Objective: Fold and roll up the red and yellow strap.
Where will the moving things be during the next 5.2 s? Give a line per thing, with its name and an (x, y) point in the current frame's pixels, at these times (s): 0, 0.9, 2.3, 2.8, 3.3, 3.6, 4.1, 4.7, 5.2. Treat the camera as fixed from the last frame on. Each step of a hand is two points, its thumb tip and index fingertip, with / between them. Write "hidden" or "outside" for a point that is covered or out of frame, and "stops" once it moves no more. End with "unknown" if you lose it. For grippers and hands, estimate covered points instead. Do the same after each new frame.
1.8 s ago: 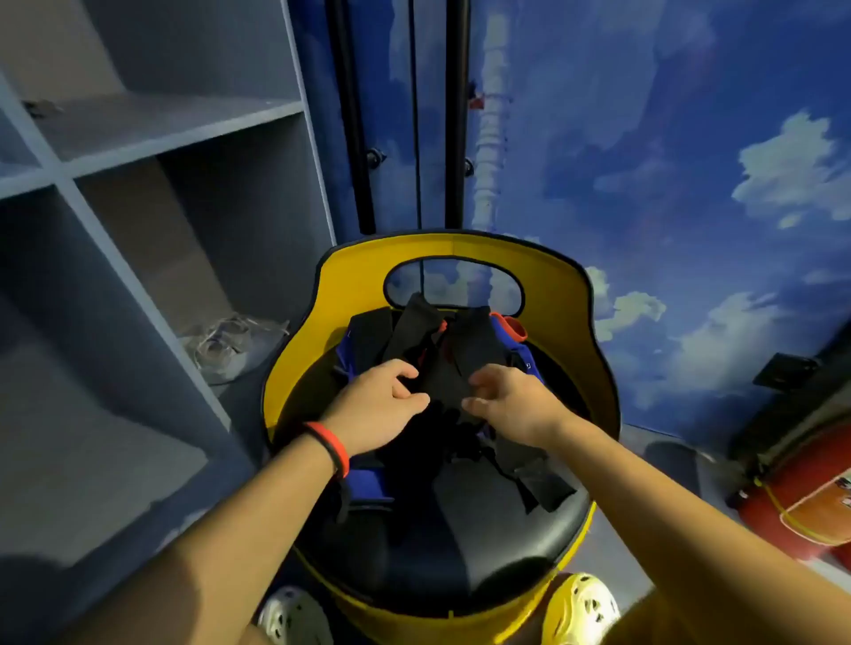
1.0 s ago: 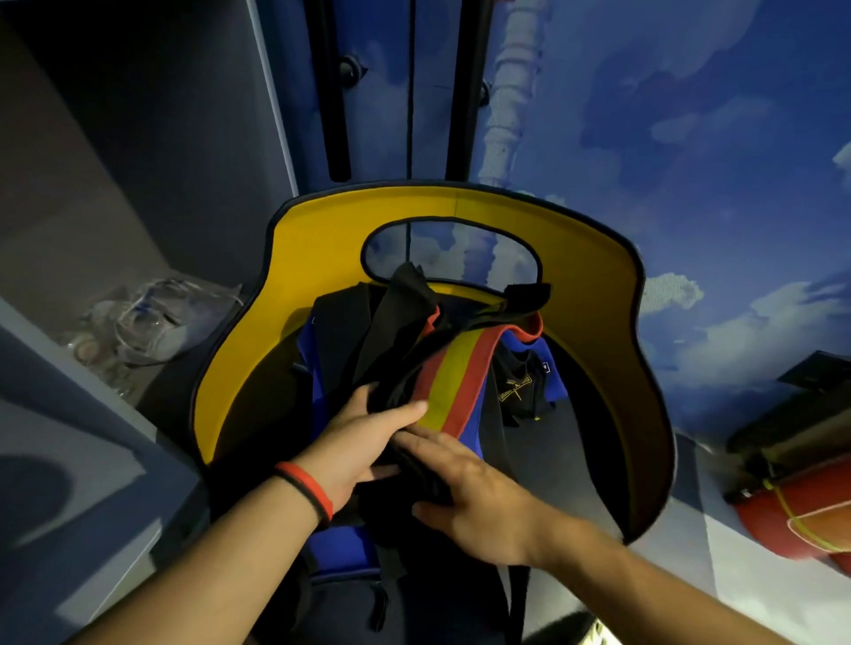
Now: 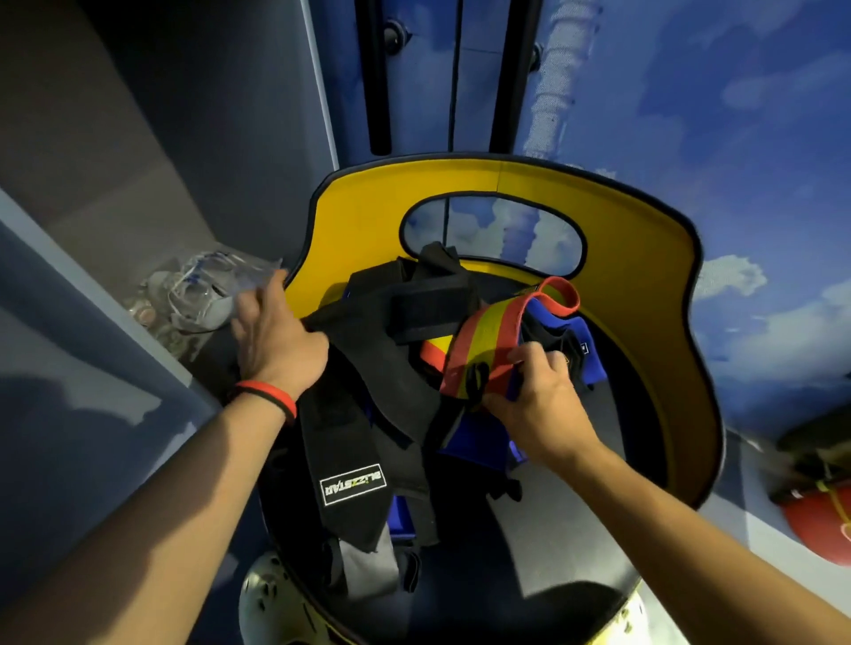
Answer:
red and yellow strap: (488, 339) (555, 326) (564, 366) (584, 353) (617, 373) (583, 411) (579, 460) stops
red and yellow strap: (436, 351) (436, 351) (436, 351) (436, 351) (436, 351) (436, 351) (436, 351) (460, 360) (452, 347)
black strap with white logo: (346, 446) (342, 474) (348, 487) stops
blue and black strap: (512, 399) (530, 400) (469, 377) (479, 385) (386, 338) (342, 368) (340, 355) (331, 355) (341, 309)
left hand: (316, 336)/(293, 278) (341, 400)/(370, 365) (516, 457)/(546, 414) (495, 381)/(456, 351) (309, 318)/(306, 323) (276, 368)/(298, 354) (470, 384)/(470, 383) (420, 359)/(438, 322) (376, 345)/(362, 311)
right hand: (486, 396)/(507, 357) (573, 358)/(563, 342) (560, 347)/(542, 324) (579, 373)/(560, 343) (610, 378)/(595, 359) (574, 452)/(566, 453) (492, 416)/(503, 386) (454, 389)/(464, 383) (505, 322)/(516, 334)

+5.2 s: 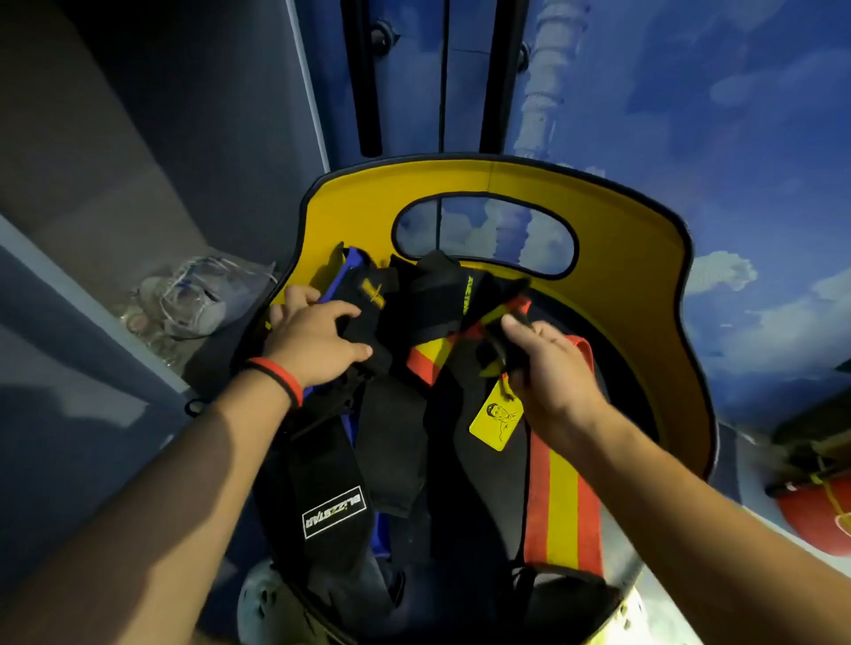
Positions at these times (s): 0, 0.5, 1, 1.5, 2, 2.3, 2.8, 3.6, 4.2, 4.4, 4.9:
red and yellow strap: (562, 479) (562, 479) (562, 479) (568, 464) (589, 477) (590, 436) (590, 500) (619, 381) (567, 368) (563, 378) (553, 398)
red and yellow strap: (445, 348) (524, 318) (443, 334) (434, 347) (435, 313) (451, 316) (456, 351) (468, 321) (482, 356) (483, 366) (490, 378)
blue and black strap: (332, 313) (311, 348) (316, 343) stops
left hand: (369, 348)/(355, 314) (476, 376)/(462, 242) (391, 274)/(405, 282) (418, 326)/(420, 307) (424, 300)/(421, 275) (441, 308)/(446, 274) (445, 296)/(460, 285) (435, 286)/(441, 260) (484, 316)/(501, 283) (480, 320)/(500, 292) (476, 314)/(508, 290)
right hand: (498, 322)/(509, 335) (559, 313)/(559, 304) (573, 359)/(556, 370) (516, 402)/(503, 383) (540, 321)/(553, 311) (558, 278)/(578, 317) (474, 359)/(463, 303) (565, 257)/(553, 291) (521, 262)/(504, 294) (520, 266)/(503, 296) (524, 271)/(509, 293)

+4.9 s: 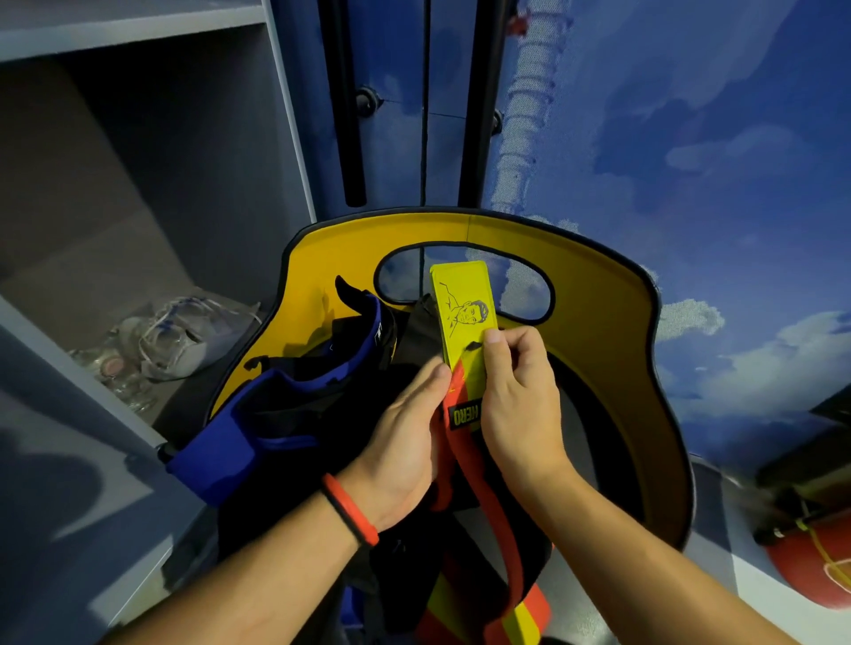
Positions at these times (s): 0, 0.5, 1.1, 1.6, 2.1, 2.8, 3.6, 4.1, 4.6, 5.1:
red and yellow strap: (495, 492) (495, 503) (489, 490) (534, 493) (535, 491) (483, 459) (434, 435) (450, 469) (493, 484) (503, 516)
red and yellow strap: (443, 459) (447, 475) (442, 473) (469, 456) (464, 454) (467, 464) (418, 447) (411, 488) (456, 496) (477, 535)
blue and black strap: (286, 403) (286, 403) (286, 403) (309, 399) (274, 409) stops
left hand: (448, 369)/(480, 345) (467, 374)/(460, 341) (432, 351)/(480, 365) (329, 342)/(328, 312) (420, 353)/(427, 359) (444, 337)/(447, 328) (347, 297)/(414, 318) unknown
right hand: (494, 327)/(481, 348) (485, 325)/(487, 338) (472, 365)/(476, 360) (518, 350)/(513, 364) (512, 365)/(511, 373) (463, 382)/(469, 372) (429, 416)/(445, 450) (495, 391)/(474, 334) (536, 336)/(517, 320) (540, 342)/(524, 365)

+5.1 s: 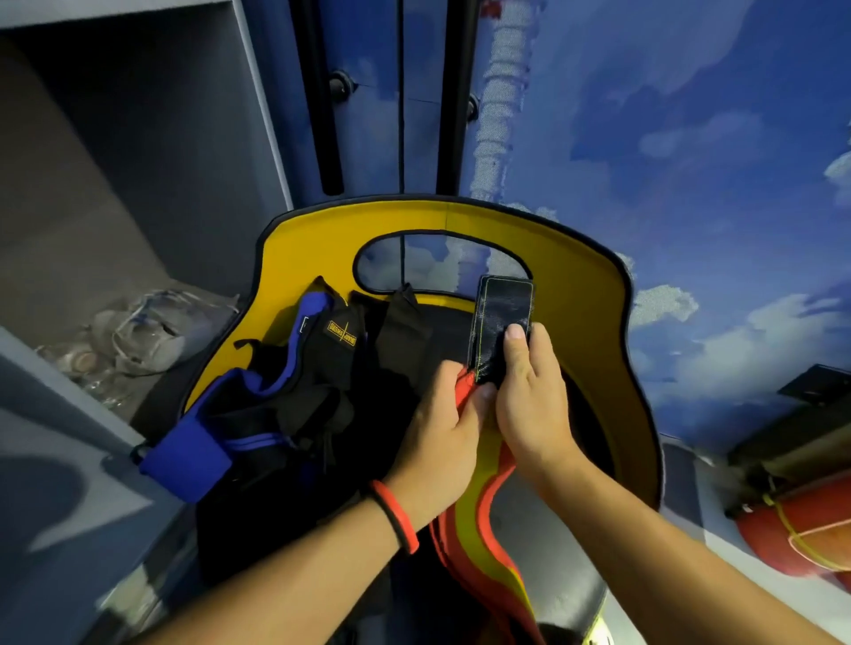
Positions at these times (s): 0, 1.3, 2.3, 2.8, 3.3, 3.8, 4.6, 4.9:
red and yellow strap: (476, 499) (466, 447) (488, 471) (498, 491) (497, 503) (499, 520) (490, 530) (493, 529)
red and yellow strap: (452, 519) (444, 497) (482, 482) (493, 499) (477, 518) (481, 533) (485, 539) (487, 538)
left hand: (487, 383)/(478, 389) (445, 362)/(433, 355) (458, 502)/(463, 496) (407, 506)/(401, 487) (482, 527)/(506, 494) (467, 568)/(473, 531) outside/(460, 620) outside/(459, 637)
right hand: (513, 327)/(498, 351) (470, 407)/(477, 420) (503, 510)/(503, 531) (510, 577)/(498, 568) (503, 591)/(530, 558) (516, 635)/(529, 592) outside/(501, 630) outside

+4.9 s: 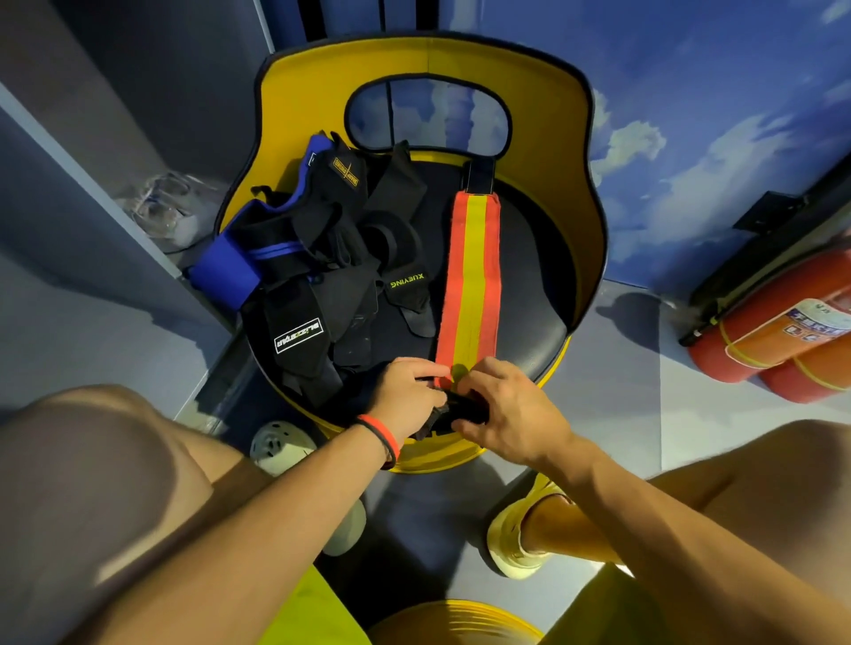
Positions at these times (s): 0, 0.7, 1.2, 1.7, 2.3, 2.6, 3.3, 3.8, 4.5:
left hand: (438, 401)/(449, 372) (462, 410)/(452, 398) (450, 374)/(455, 366) (450, 371)/(451, 367) (453, 362)/(447, 358) (454, 336)/(437, 343) (461, 348)/(448, 356) (466, 352)/(451, 336) (469, 336)/(450, 356)
right hand: (459, 418)/(459, 393) (469, 405)/(470, 396) (481, 383)/(474, 368) (483, 390)/(474, 364) (484, 364)/(482, 357) (481, 366)/(479, 346) (482, 346)/(483, 345) (481, 351)/(482, 332) (476, 368)/(478, 337)

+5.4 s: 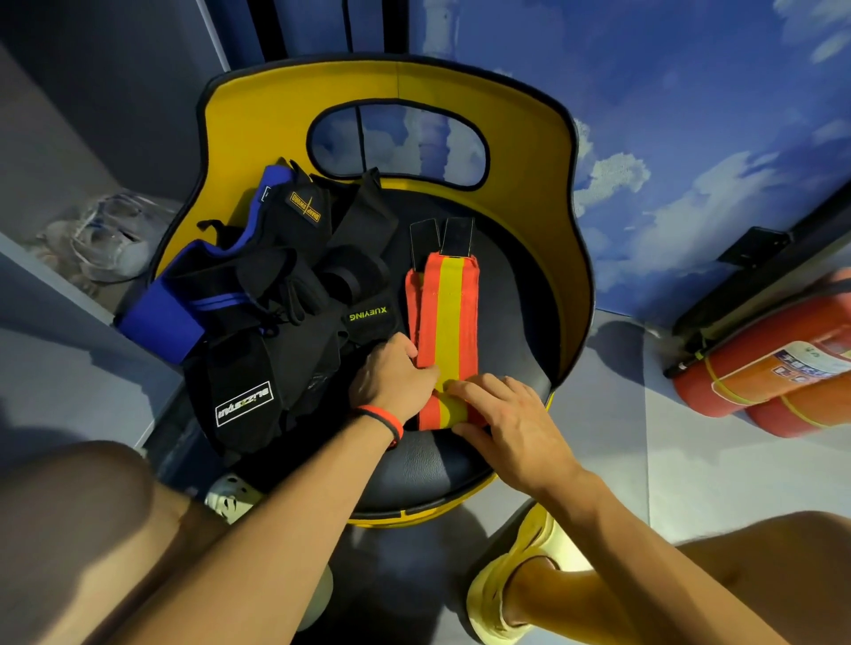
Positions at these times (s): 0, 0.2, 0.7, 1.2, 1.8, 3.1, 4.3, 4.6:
red and yellow strap: (418, 313) (417, 312) (413, 298) (424, 332) (436, 340) (436, 342) (444, 343) (437, 351)
left hand: (435, 369)/(418, 354) (438, 349)/(419, 363) (433, 336)/(413, 318) (421, 315)/(414, 329) (433, 277)/(427, 290) (428, 395)/(423, 371) (436, 393)/(429, 368) (440, 357)/(415, 395)
right hand: (454, 422)/(449, 385) (455, 421)/(451, 384) (450, 420)/(452, 386) (451, 409)/(451, 382) (452, 407)/(452, 380) (450, 415)/(458, 373) (463, 374)/(474, 399) (460, 384)/(469, 361)

